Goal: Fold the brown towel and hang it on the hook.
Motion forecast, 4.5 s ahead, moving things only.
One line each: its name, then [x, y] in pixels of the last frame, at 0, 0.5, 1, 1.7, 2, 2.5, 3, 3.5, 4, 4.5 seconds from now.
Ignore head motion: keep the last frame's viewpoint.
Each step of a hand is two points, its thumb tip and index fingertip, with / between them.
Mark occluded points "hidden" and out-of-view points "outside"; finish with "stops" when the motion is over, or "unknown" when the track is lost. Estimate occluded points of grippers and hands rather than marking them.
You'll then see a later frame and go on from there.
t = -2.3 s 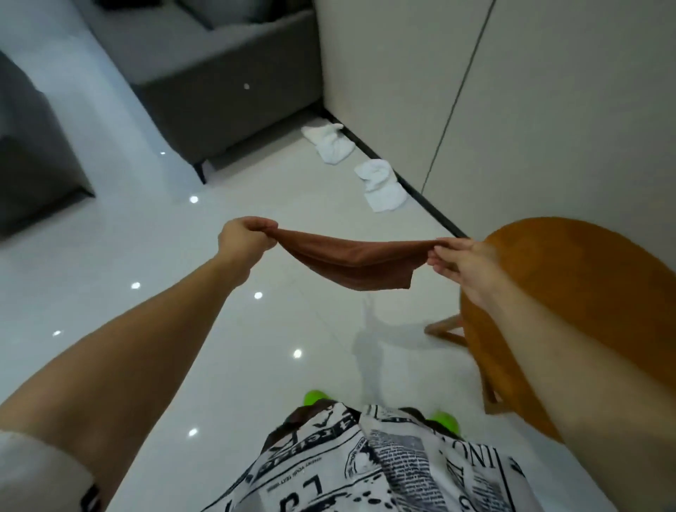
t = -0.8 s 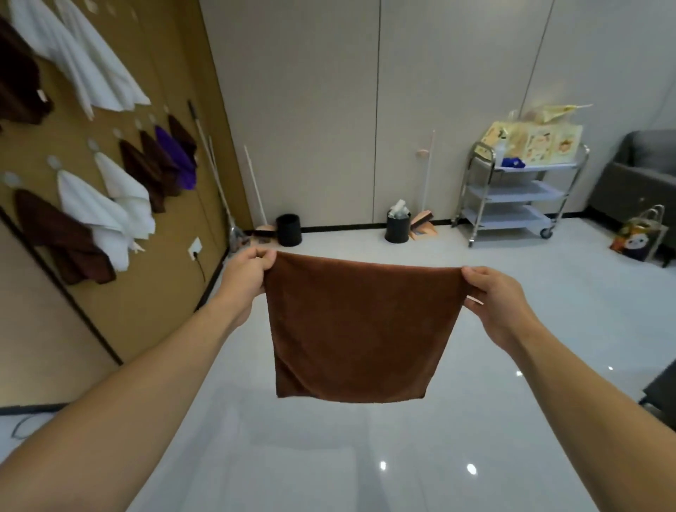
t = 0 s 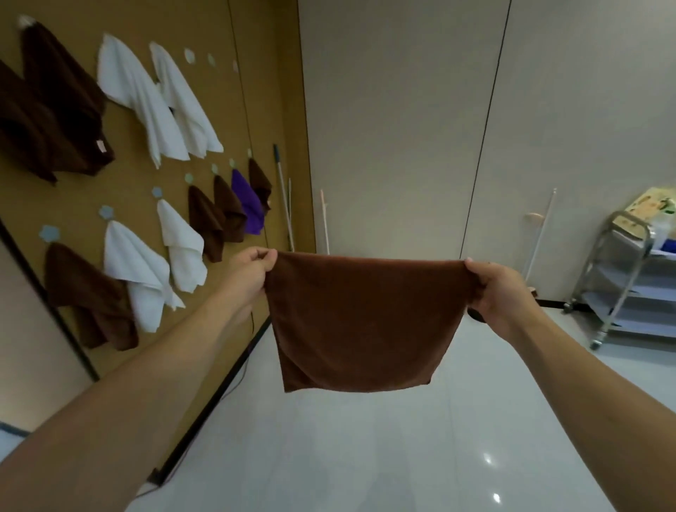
brown towel: [364, 322] [377, 262] [356, 243] [324, 185] [313, 197] [279, 170] [239, 157] [202, 123] [177, 107] [179, 115]
left hand: [275, 252]/[280, 257] [309, 200]/[314, 203] [305, 183]/[311, 183] [305, 132]/[302, 149] [296, 143]/[287, 140] [265, 128]/[261, 125] [221, 106]/[230, 104] [195, 77]/[204, 70] [180, 57]/[184, 44] [187, 68]/[187, 63]
right hand: [464, 263]/[460, 267] [446, 195]/[446, 200] [405, 176]/[400, 181] [348, 133]/[347, 148] [330, 143]/[332, 140] [298, 124]/[299, 124] [257, 106]/[252, 107] [226, 78]/[214, 71] [204, 59]/[194, 47] [208, 69]/[196, 59]

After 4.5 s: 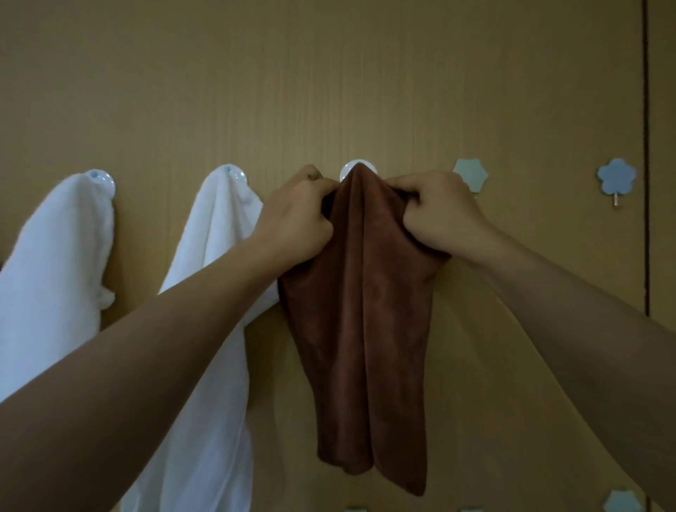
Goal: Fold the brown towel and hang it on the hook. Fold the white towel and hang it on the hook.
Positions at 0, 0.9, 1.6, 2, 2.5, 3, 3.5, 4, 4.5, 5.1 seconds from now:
brown towel: [364, 317] [361, 334] [370, 282] [370, 282] hidden hidden hidden hidden hidden hidden
left hand: [320, 207]/[339, 195] [364, 234]/[366, 255] [128, 323]/[149, 292] outside unknown
right hand: [412, 199]/[374, 179] [387, 213]/[369, 236] [195, 321]/[245, 270] outside unknown

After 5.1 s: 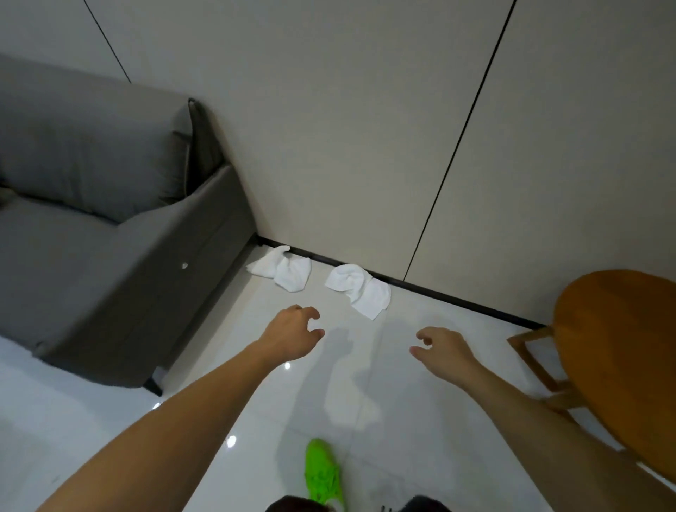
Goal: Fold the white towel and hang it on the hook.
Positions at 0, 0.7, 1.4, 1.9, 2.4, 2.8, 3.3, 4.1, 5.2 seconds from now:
white towel: [359, 289] [359, 289] [359, 289] [359, 293] [366, 282] [400, 256] [498, 276] outside outside
left hand: [323, 329]/[316, 314] [333, 297]/[328, 297] [335, 334]/[333, 335] [337, 327]/[335, 329] [345, 277]/[342, 276] [410, 254]/[399, 239] [595, 184]/[618, 190] outside outside
right hand: [410, 349]/[418, 337] [380, 305]/[384, 307] [374, 316]/[372, 313] [375, 326]/[374, 327] [383, 277]/[381, 280] [424, 219]/[419, 216] outside unknown

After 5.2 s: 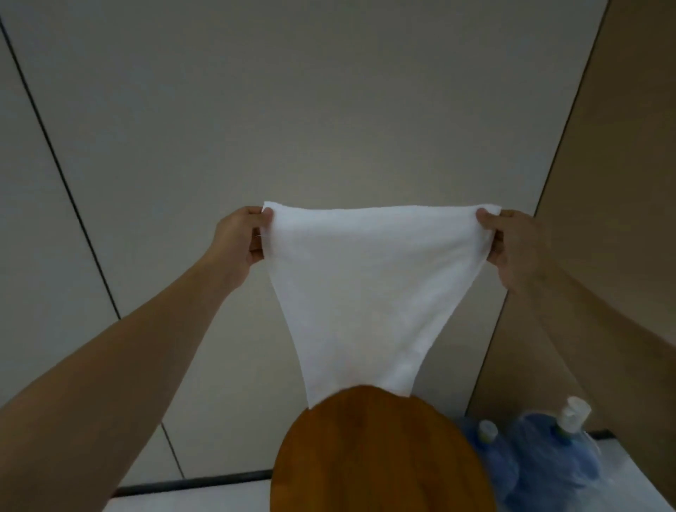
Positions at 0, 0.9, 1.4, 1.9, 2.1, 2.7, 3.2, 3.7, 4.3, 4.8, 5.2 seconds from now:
white towel: [370, 290] outside [383, 508] [373, 500] [372, 502] [379, 506] outside outside hidden hidden hidden
left hand: [272, 216]/[274, 215] outside [310, 442]/[307, 446] [314, 494]/[312, 497] outside outside outside unknown
right hand: [474, 212]/[474, 215] [497, 489]/[508, 493] [433, 430]/[445, 437] [433, 496]/[438, 507] outside outside outside outside unknown

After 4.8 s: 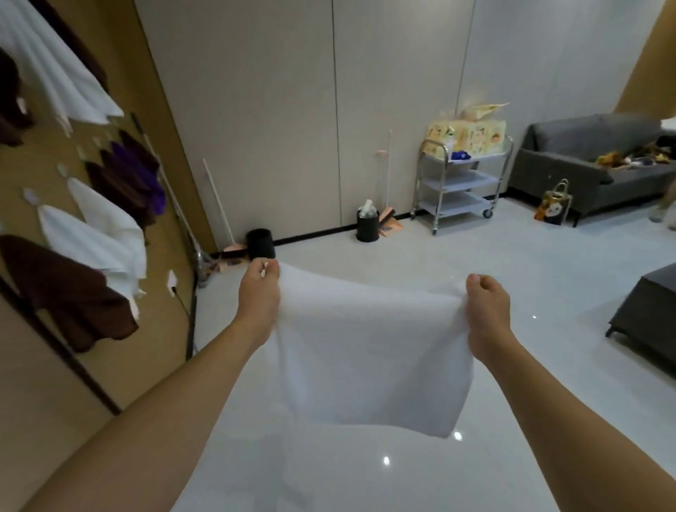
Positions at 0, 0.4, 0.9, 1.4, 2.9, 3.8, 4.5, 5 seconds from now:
white towel: [375, 354] [316, 264] [295, 201] [290, 158] [209, 127] [174, 73] [118, 54] [109, 64]
left hand: [273, 261]/[280, 271] [223, 206]/[230, 211] [220, 150]/[225, 154] [239, 126]/[242, 131] [152, 93]/[153, 98] [124, 32]/[114, 32] [70, 21]/[58, 12] [61, 31]/[53, 19]
right hand: [471, 278]/[462, 287] [383, 201]/[376, 211] [337, 142]/[336, 154] [329, 122]/[326, 131] [216, 87]/[215, 91] [157, 36]/[150, 31] [89, 21]/[76, 6] [72, 33]/[57, 17]

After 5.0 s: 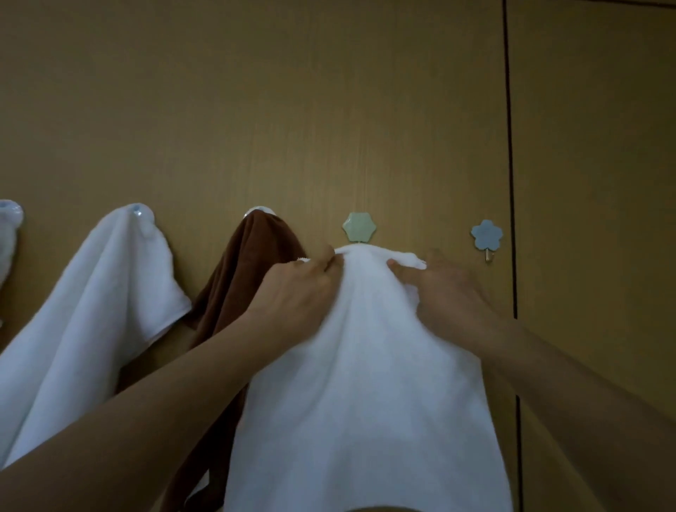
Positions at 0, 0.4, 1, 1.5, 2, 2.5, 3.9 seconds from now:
white towel: [364, 391] [360, 411] [381, 421] [387, 448] [387, 448] hidden hidden
left hand: [315, 286]/[329, 261] [350, 308]/[347, 287] [340, 301]/[349, 293] [326, 343]/[321, 313] [60, 425]/[88, 366] unknown
right hand: [411, 286]/[384, 256] [372, 319]/[372, 294] [361, 277]/[366, 268] [365, 325]/[376, 278] [133, 430]/[161, 358] unknown

